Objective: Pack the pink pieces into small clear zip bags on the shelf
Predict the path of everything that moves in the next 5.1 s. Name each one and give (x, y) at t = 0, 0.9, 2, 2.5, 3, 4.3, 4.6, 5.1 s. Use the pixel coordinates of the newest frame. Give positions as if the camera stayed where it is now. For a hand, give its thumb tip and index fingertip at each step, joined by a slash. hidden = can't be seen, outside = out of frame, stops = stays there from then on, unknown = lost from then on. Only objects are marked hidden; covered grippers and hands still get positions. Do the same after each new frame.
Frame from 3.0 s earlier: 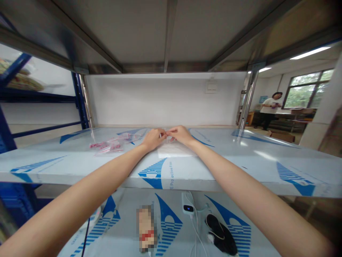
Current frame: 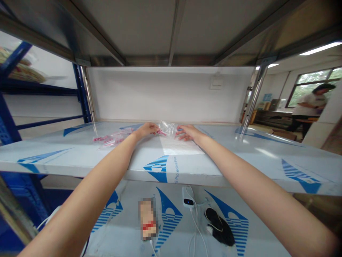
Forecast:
bunch of small pink pieces: (162, 133) (165, 133) (166, 133) (166, 132) (168, 135) (171, 138) stops
left hand: (160, 131)/(160, 131) (159, 132)/(161, 127) (160, 126)/(160, 126) (162, 123)/(161, 128) (162, 131)/(163, 128) (162, 131)/(163, 124) (164, 131)/(163, 123) (164, 133)/(166, 131)
right hand: (179, 127)/(176, 129) (179, 133)/(177, 130) (177, 135)/(174, 130) stops

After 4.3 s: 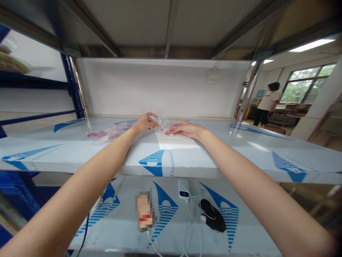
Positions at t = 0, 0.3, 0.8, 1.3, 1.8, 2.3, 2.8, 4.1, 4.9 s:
small clear zip bag: (164, 124) (164, 124) (164, 124) (165, 123) (165, 124) (165, 123) (165, 123) (169, 117) (163, 119)
left hand: (158, 126)/(159, 119) (159, 125)/(159, 118) (160, 128)/(162, 125) (159, 127)/(161, 125) (160, 127)/(161, 124) (159, 125)/(160, 123) (159, 125)/(160, 123) (154, 138)/(147, 133) (143, 137)/(141, 139)
right hand: (172, 133)/(169, 127) (172, 133)/(169, 127) (173, 132)/(170, 127) (173, 132)/(170, 126) (173, 132)/(170, 126) (173, 133)/(170, 126) (173, 132)/(171, 126) (177, 124)/(175, 122) (173, 127)/(170, 125)

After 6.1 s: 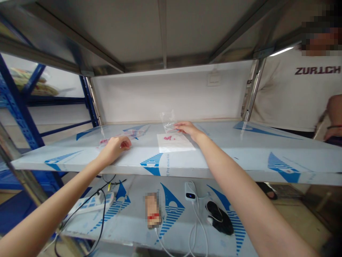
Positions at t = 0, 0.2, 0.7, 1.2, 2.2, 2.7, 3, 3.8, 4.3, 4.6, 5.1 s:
left hand: (129, 148)/(130, 147) (129, 145)/(132, 143) (169, 135)/(171, 131) (170, 136)/(171, 134) (164, 128)/(164, 131) (166, 130)/(165, 131) (164, 129)/(166, 131) (166, 128)/(167, 130) stops

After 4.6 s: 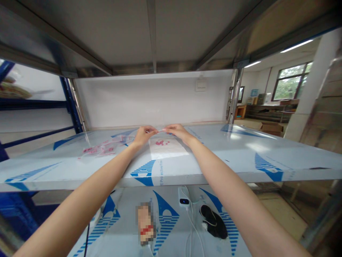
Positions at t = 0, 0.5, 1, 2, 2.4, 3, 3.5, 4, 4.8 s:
small clear zip bag: (156, 123) (155, 122) (153, 122) (155, 123) (144, 128) (134, 135) (129, 137) (129, 137) hidden
small clear zip bag with pink pieces: hidden hidden hidden hidden hidden hidden (98, 150) (96, 133) (151, 130)
left hand: (158, 131)/(158, 133) (157, 131)/(158, 133) (159, 131)/(158, 133) (159, 133)/(159, 135) (141, 135)/(142, 128) (135, 143)/(136, 140) (106, 141)/(108, 141) (96, 134)/(94, 130) (148, 121)/(144, 125)
right hand: (163, 130)/(163, 131) (163, 129)/(163, 131) (160, 133)/(160, 134) (163, 131)/(163, 133) (165, 132)/(165, 122) (165, 131)/(163, 128) (165, 134)/(162, 130) stops

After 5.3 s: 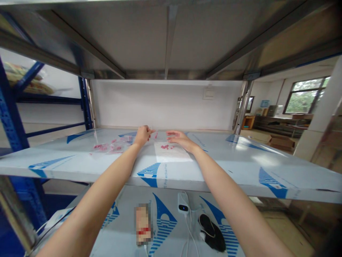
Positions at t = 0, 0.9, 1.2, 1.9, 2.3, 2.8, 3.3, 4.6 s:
small clear zip bag with pink pieces: (156, 135) (162, 136) (167, 138) (169, 133) (171, 139) (166, 133) (165, 137) (165, 138)
left hand: (155, 131)/(150, 134) (160, 132)/(162, 135) (165, 137)/(166, 137) (165, 132)/(165, 134) (169, 135)/(167, 137) (165, 133)/(164, 135) (161, 138)/(159, 138) (158, 135)/(159, 132)
right hand: (168, 141)/(166, 134) (168, 140)/(166, 133) (166, 137)/(164, 135) (170, 133)/(170, 134) (168, 135)/(166, 132) (172, 132)/(169, 130) (171, 138)/(170, 132) (173, 142)/(172, 139)

